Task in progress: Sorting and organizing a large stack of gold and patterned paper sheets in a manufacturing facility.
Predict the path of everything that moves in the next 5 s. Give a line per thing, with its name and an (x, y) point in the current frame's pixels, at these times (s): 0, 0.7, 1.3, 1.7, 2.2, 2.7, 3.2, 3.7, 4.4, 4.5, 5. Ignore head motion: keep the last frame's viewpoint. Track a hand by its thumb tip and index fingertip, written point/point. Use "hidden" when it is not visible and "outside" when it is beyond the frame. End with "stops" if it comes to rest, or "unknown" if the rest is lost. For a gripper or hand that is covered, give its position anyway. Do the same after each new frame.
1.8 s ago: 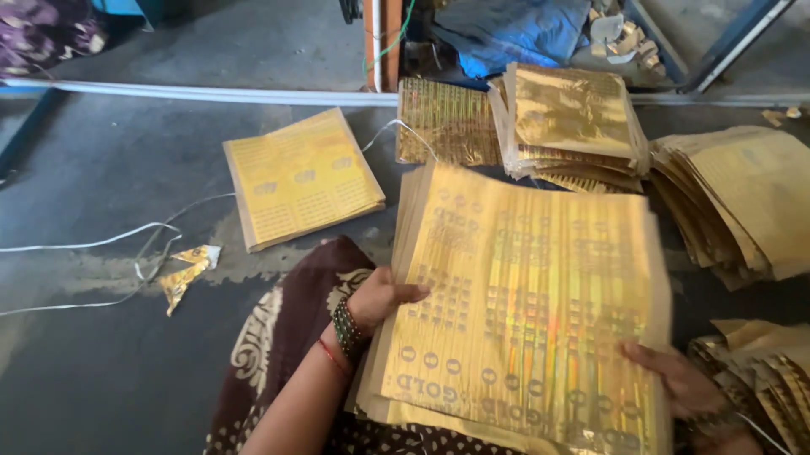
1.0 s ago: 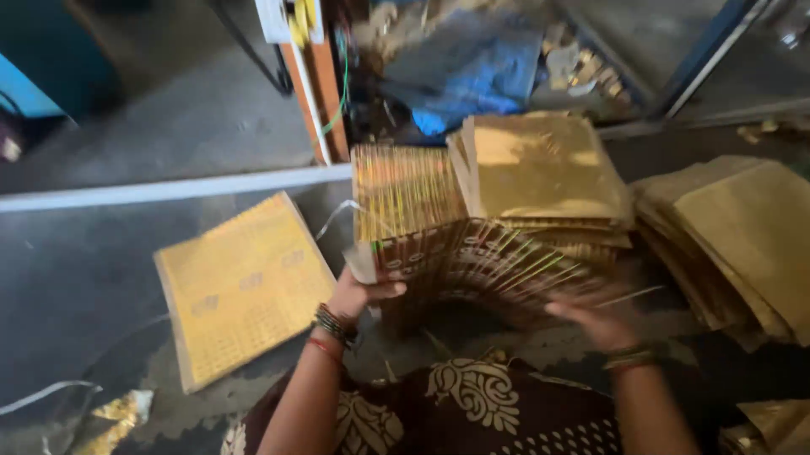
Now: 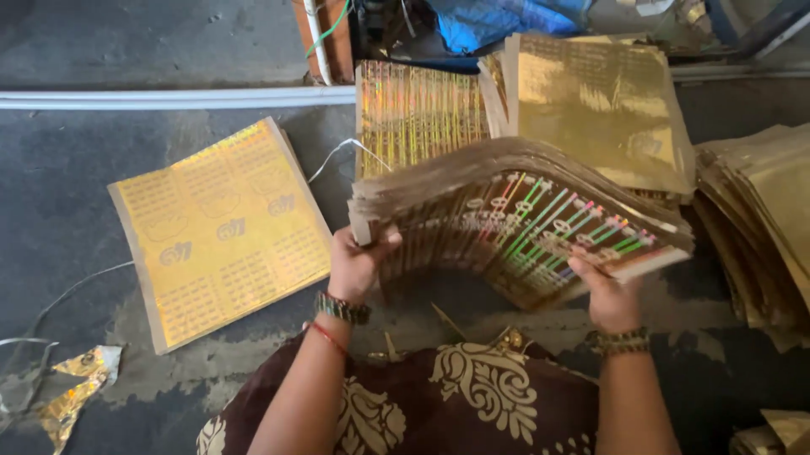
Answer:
thick stack of striped holographic gold sheets: (506, 221) (533, 238) (502, 224) (511, 237) (511, 237) (518, 233) (512, 237) (508, 227) (538, 235) (534, 234) (521, 275)
left hand: (400, 240)/(391, 235) (409, 251)/(399, 221) (401, 256)/(393, 218) (400, 267)/(382, 209) (401, 275)/(390, 236) (403, 258)/(397, 238) (394, 276)/(389, 232) (403, 258)/(389, 203) (479, 243)/(485, 203) (481, 244)/(479, 203) (405, 311)/(406, 255)
right hand: (575, 262)/(587, 243) (615, 272)/(632, 252) (577, 283)/(578, 276) (581, 284)/(585, 272) (579, 285)/(581, 274) (582, 272)/(587, 263) (596, 301)/(605, 308) (574, 273)/(580, 261) (568, 250)/(569, 244) (567, 251)/(571, 241) (641, 239)/(673, 220)

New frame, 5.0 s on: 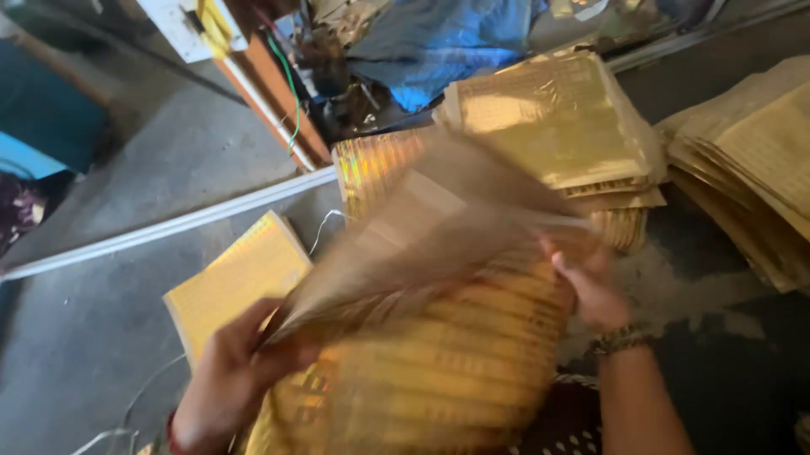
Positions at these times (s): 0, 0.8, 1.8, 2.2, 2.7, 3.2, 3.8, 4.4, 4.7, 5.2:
thick stack of striped holographic gold sheets: (430, 303) (407, 236) (421, 277) (442, 260) (460, 261) (469, 273) (473, 271) (445, 281) stops
left hand: (316, 352)/(317, 305) (304, 377)/(267, 334) (323, 359)/(301, 279) (354, 326)/(329, 282) (346, 320)/(341, 310) (363, 335)/(348, 291) (337, 349)/(269, 301) (307, 331)/(298, 331) (309, 326)/(302, 326) (299, 321)/(296, 321)
right hand: (556, 248)/(583, 224) (536, 275)/(544, 231) (515, 306)/(525, 258) (516, 301)/(515, 269) (546, 294)/(550, 290) (549, 293)/(552, 269) (585, 300)/(578, 283) (536, 287)/(541, 285) (535, 290)/(536, 276) (535, 293)/(537, 271)

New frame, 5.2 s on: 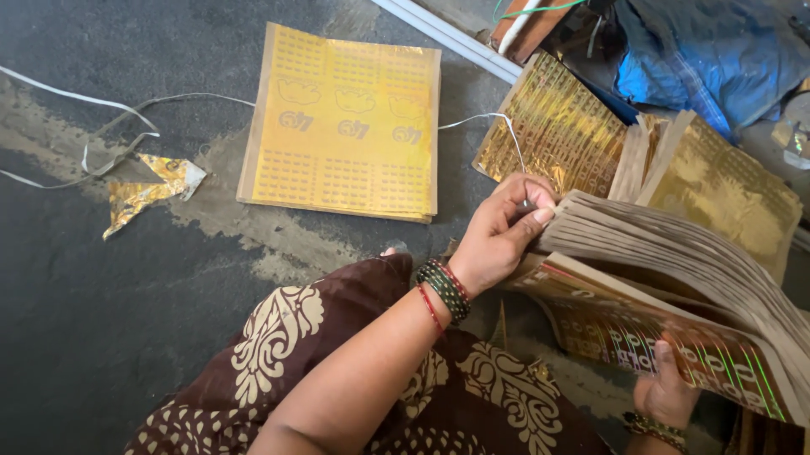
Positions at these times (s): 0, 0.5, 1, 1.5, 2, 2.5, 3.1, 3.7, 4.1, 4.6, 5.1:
thick stack of striped holographic gold sheets: (658, 291) (673, 295) (681, 286) (672, 287) (642, 330) (669, 341) (685, 345) (681, 295) (702, 302) (645, 329) (689, 295)
left hand: (550, 214)/(548, 212) (566, 220)/(564, 216) (570, 233)/(570, 155) (566, 184)/(580, 156) (557, 171)/(565, 170) (578, 364)/(590, 271) (548, 377)/(601, 308) (567, 275)/(573, 231) (559, 244)/(561, 224) (547, 274)/(555, 243) (562, 280)/(570, 222)
right hand: (663, 340)/(675, 325) (671, 341)/(696, 333) (676, 347)/(698, 340) (677, 352)/(683, 344) (668, 354)/(670, 340) (666, 355)/(676, 342) (686, 345)/(705, 336) (684, 359)/(704, 343) (725, 388)/(764, 391) (685, 393)/(694, 404) (718, 381)/(759, 355)

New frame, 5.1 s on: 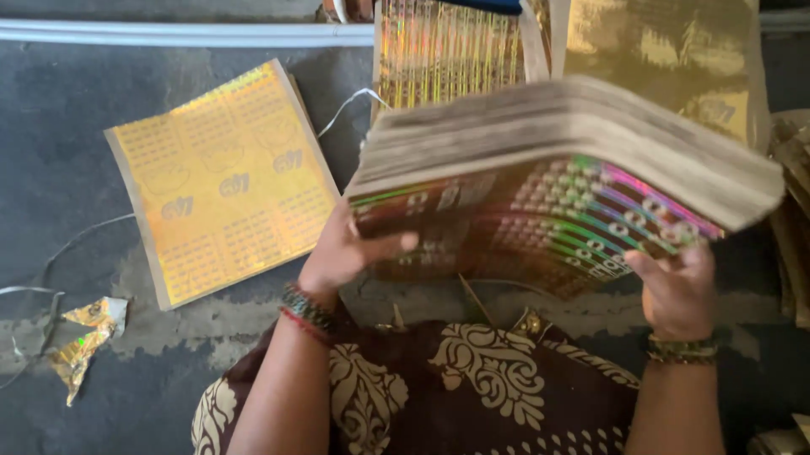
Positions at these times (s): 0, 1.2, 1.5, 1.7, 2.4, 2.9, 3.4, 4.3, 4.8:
thick stack of striped holographic gold sheets: (551, 187) (539, 206) (556, 224) (541, 199) (540, 208) (550, 220) (554, 230) (564, 230) (548, 238)
left hand: (413, 241)/(402, 178) (393, 219)/(390, 202) (396, 257)/(376, 149) (391, 221)/(390, 192) (389, 225)/(388, 201) (395, 250)/(394, 203) (399, 261)/(394, 178) (403, 235)/(397, 205) (395, 234)/(389, 206)
right hand: (631, 252)/(658, 206) (641, 261)/(668, 241) (684, 269)/(710, 246) (632, 255)/(655, 235) (642, 255)/(656, 248) (661, 285)/(670, 283) (683, 276)/(699, 259) (679, 279)/(687, 274) (646, 272)/(652, 272)

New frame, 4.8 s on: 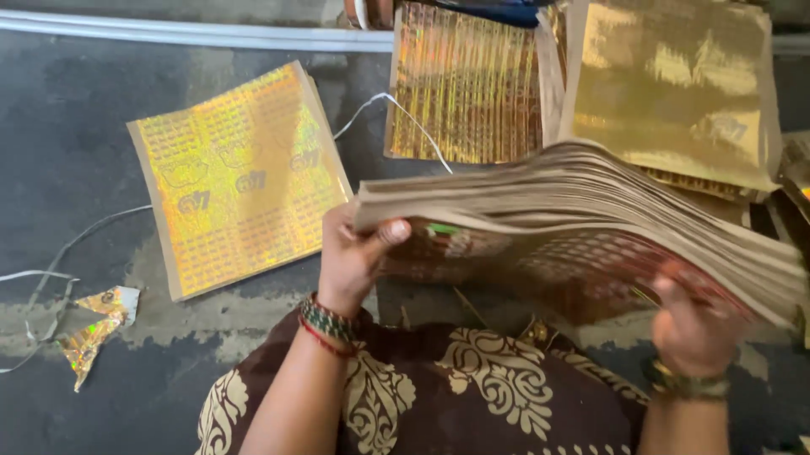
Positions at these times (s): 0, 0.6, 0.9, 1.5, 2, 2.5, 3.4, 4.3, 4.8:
thick stack of striped holographic gold sheets: (563, 238) (551, 214) (546, 237) (547, 211) (557, 230) (593, 236) (555, 233) (585, 235) (577, 234)
left hand: (409, 227)/(404, 200) (416, 224)/(404, 183) (411, 237)/(408, 214) (420, 218)/(416, 201) (424, 253)/(418, 185) (418, 247)/(417, 186) (416, 248)/(409, 187) (426, 235)/(419, 205) (432, 225)/(425, 205)
right hand: (663, 276)/(669, 277) (638, 266)/(678, 226) (640, 269)/(640, 256) (630, 261)/(632, 252) (663, 277)/(679, 262) (706, 287)/(739, 273) (674, 302)/(687, 273) (701, 284)/(713, 276) (689, 282)/(713, 275)

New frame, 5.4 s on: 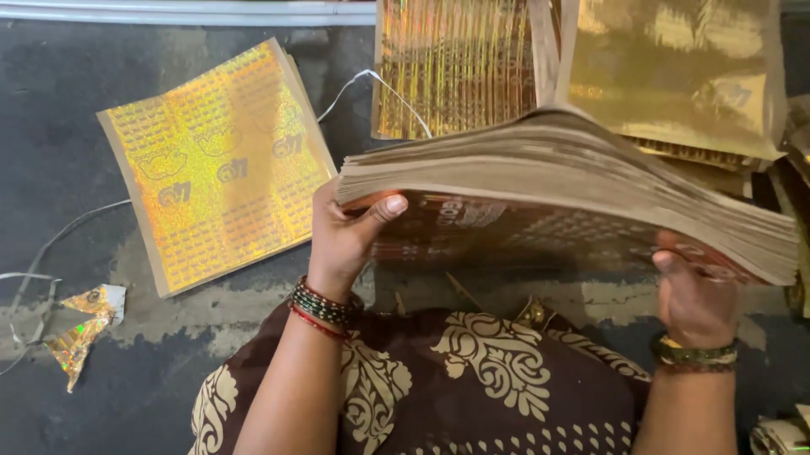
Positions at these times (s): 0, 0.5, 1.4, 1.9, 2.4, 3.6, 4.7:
thick stack of striped holographic gold sheets: (557, 200) (552, 199) (589, 197) (587, 212) (542, 192) (541, 203) (558, 204)
left hand: (404, 204)/(395, 183) (413, 199)/(399, 169) (424, 229)/(411, 185) (431, 225)/(424, 193) (397, 208)/(386, 190) (404, 211)/(392, 198) (408, 224)/(399, 196)
right hand: (658, 252)/(671, 269) (655, 243)/(687, 226) (694, 261)/(729, 247) (701, 260)/(711, 261) (633, 243)/(643, 237) (644, 241)/(674, 228) (651, 260)/(690, 236)

